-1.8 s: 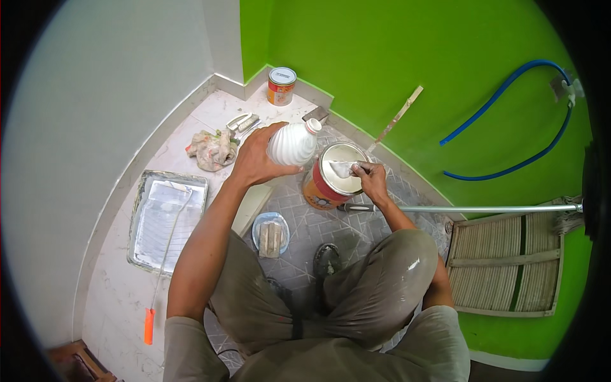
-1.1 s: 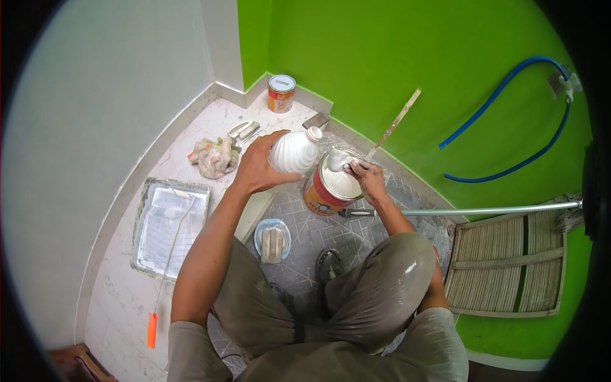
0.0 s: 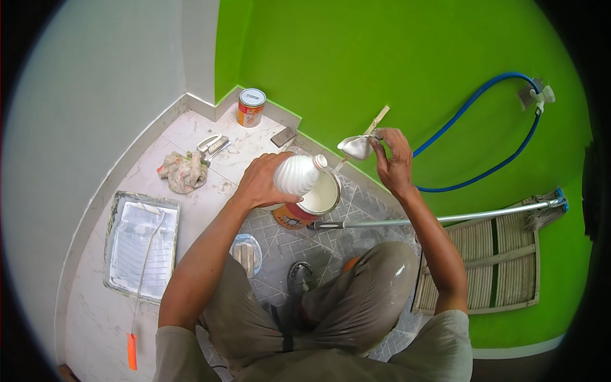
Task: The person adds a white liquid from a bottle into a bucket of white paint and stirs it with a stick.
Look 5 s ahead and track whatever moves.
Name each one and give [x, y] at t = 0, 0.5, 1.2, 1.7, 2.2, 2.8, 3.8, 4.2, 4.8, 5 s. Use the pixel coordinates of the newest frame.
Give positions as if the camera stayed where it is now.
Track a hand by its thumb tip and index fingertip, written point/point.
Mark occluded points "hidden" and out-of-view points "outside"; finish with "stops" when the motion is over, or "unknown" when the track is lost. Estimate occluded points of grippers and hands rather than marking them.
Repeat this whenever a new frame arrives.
right hand: [373, 139]/[375, 132] [374, 144]/[372, 136] [373, 143]/[366, 136] [377, 147]/[363, 135] [375, 144]/[360, 134] [371, 142]/[353, 132] [366, 138]/[349, 128] stops

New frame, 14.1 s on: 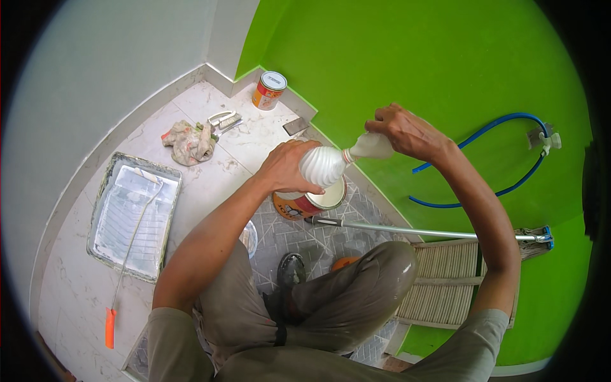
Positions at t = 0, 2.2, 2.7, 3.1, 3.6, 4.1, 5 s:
white ribbed plastic bottle: [322, 166] [274, 167] [275, 152] [279, 147] [283, 145] [278, 142] [283, 155]
small paint-covered plastic scoop: [372, 145] hidden [321, 188] stops
left hand: [317, 188]/[316, 145] [276, 189]/[277, 143] [278, 177]/[276, 131] [286, 169]/[279, 124] [288, 170]/[283, 125] [287, 159]/[276, 121] [290, 171]/[276, 132]
right hand: [383, 132]/[371, 127] [302, 186]/[305, 185] [314, 171]/[312, 153] [313, 159]/[303, 129] [320, 147]/[299, 127] [334, 144]/[313, 121] [325, 160]/[320, 137]

